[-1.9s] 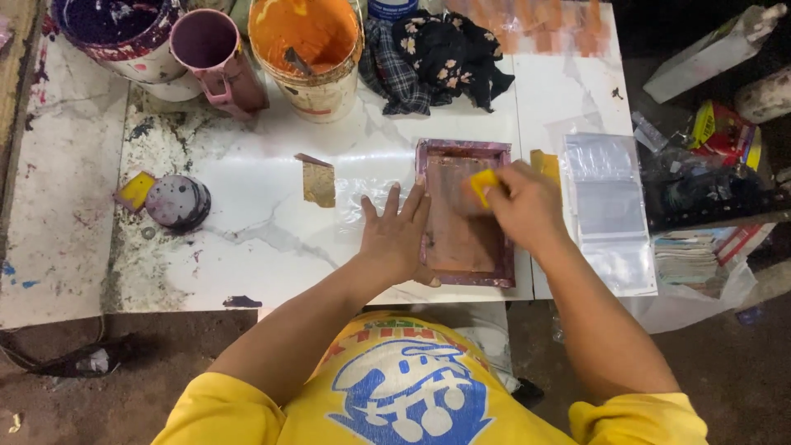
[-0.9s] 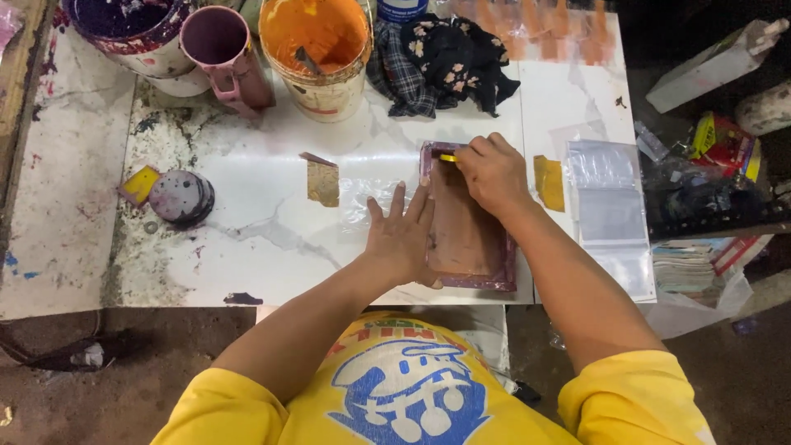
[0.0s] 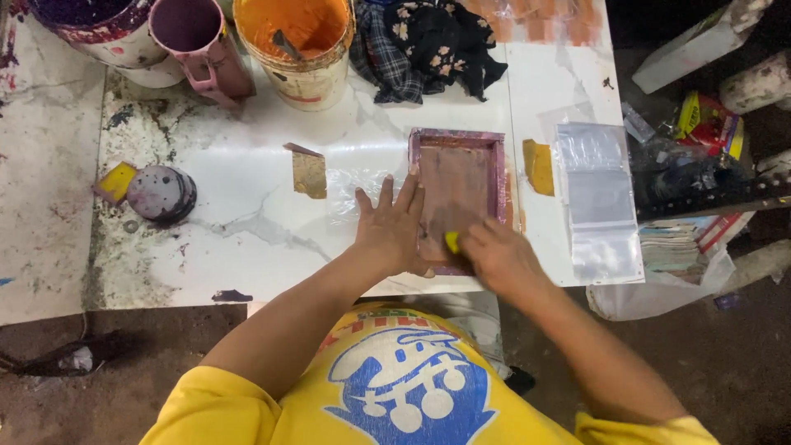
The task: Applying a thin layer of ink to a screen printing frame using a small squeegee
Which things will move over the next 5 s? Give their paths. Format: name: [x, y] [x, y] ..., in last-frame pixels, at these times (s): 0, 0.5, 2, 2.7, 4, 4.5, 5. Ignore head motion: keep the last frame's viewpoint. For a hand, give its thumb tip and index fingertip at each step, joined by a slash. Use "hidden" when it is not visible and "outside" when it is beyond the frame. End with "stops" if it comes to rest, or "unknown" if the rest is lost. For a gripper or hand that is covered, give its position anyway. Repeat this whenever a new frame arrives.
small yellow squeegee: [454, 242] [445, 147] [471, 159] [428, 227] [465, 158] [459, 152] [453, 221]
right hand: [463, 249]/[471, 253] [452, 152]/[452, 147] [472, 167]/[480, 168] [438, 229]/[448, 236] [468, 165]/[475, 162] [465, 154]/[470, 162] [464, 226]/[466, 230]

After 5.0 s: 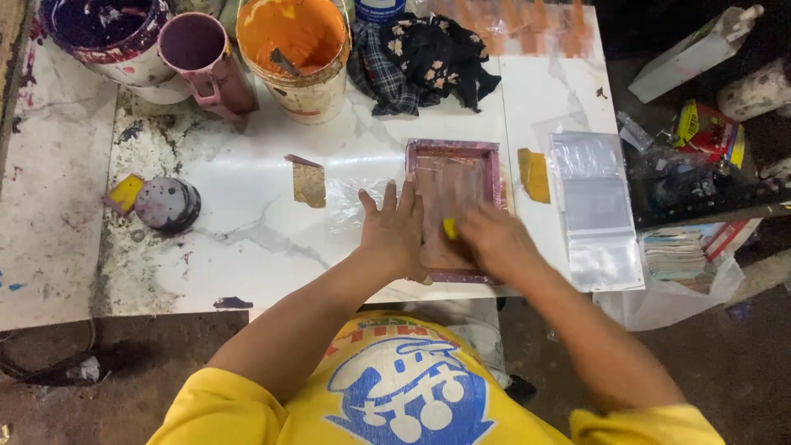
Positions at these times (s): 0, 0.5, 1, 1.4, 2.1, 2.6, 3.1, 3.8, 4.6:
small yellow squeegee: [451, 229] [465, 176] [449, 253] [451, 169] [448, 270] [463, 165] [450, 155] [459, 220] [432, 252]
right hand: [462, 233]/[464, 237] [473, 182]/[474, 172] [462, 258]/[465, 262] [459, 175]/[458, 169] [458, 272]/[466, 275] [462, 169]/[467, 173] [460, 155]/[460, 158] [465, 231]/[468, 222] [441, 251]/[451, 258]

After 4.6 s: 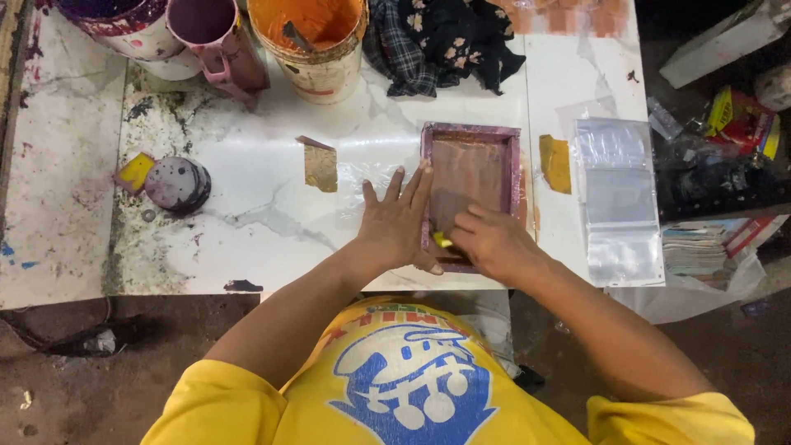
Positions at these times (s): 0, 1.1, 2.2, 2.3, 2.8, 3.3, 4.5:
small yellow squeegee: [444, 240] [478, 151] [468, 261] [473, 247] [461, 136] [460, 235] [451, 256]
right hand: [453, 240]/[463, 247] [478, 156]/[485, 157] [479, 267]/[487, 272] [483, 255]/[494, 259] [469, 138]/[466, 136] [468, 240]/[477, 243] [458, 260]/[472, 267]

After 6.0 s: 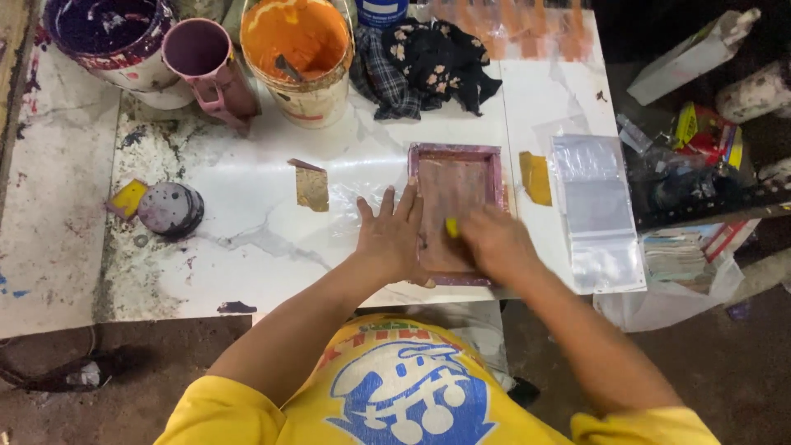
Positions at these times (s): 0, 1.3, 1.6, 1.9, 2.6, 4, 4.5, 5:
small yellow squeegee: [452, 227] [449, 246] [457, 230] [444, 155] [450, 271] [451, 161] [455, 272] [459, 276]
right hand: [466, 230]/[465, 235] [456, 248]/[460, 253] [466, 238]/[470, 233] [449, 160]/[451, 157] [456, 270]/[467, 274] [461, 160]/[459, 164] [465, 283]/[464, 285] [464, 300]/[467, 272]

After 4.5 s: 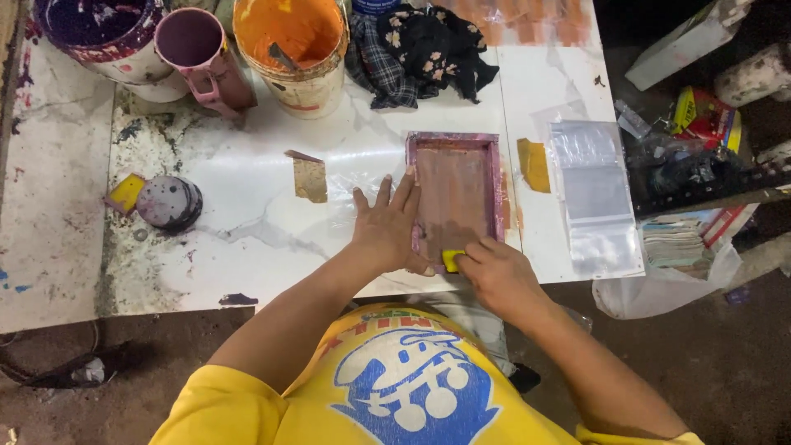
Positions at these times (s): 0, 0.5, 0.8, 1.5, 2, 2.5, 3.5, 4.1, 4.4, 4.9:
left hand: [429, 268]/[418, 189] [429, 267]/[419, 189] [401, 238]/[370, 177] [371, 246]/[348, 197] [379, 242]/[355, 196] [380, 242]/[358, 198] [373, 233]/[357, 200] [364, 231]/[357, 201] stops
right hand: [464, 269]/[463, 272] [462, 286]/[465, 258] [523, 245]/[522, 236] [510, 237]/[512, 235] [501, 239]/[509, 235] [500, 241]/[509, 236] [493, 243]/[506, 238] [491, 253]/[505, 247] stops

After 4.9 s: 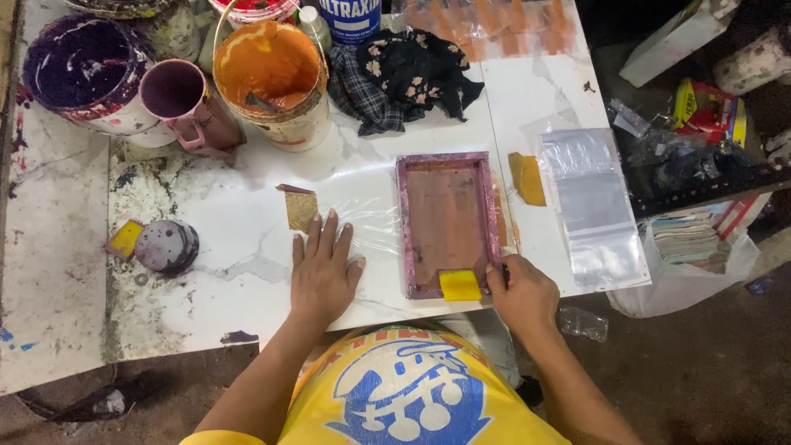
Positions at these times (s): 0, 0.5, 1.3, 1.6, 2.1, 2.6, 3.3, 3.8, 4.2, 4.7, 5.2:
small yellow squeegee: [460, 286] [460, 286] [460, 286] [460, 286] [460, 286] [460, 286] [460, 286] [460, 286] [451, 285] [388, 297] [400, 298]
purple screen printing frame: [449, 225] [449, 225] [449, 225] [449, 225] [449, 225] [449, 225] [449, 225] [449, 224] [448, 218] [377, 227] [390, 230]
left hand: [359, 259]/[350, 229] [359, 258]/[351, 229] [358, 260]/[347, 225] [406, 244]/[392, 214] [411, 220]/[398, 219] [409, 218]/[397, 221] [414, 223]/[400, 222] [408, 222]/[395, 222] [407, 219]/[391, 224] [336, 237]/[320, 241] [348, 234]/[333, 238]
right hand: [491, 269]/[500, 268] [490, 269]/[504, 269] [560, 235]/[553, 207] [561, 253]/[552, 206] [565, 267]/[564, 199] [574, 231]/[562, 168] [571, 229]/[558, 172] [566, 232]/[552, 172] [561, 229]/[552, 171] [540, 232]/[529, 220] [449, 308]/[449, 292]

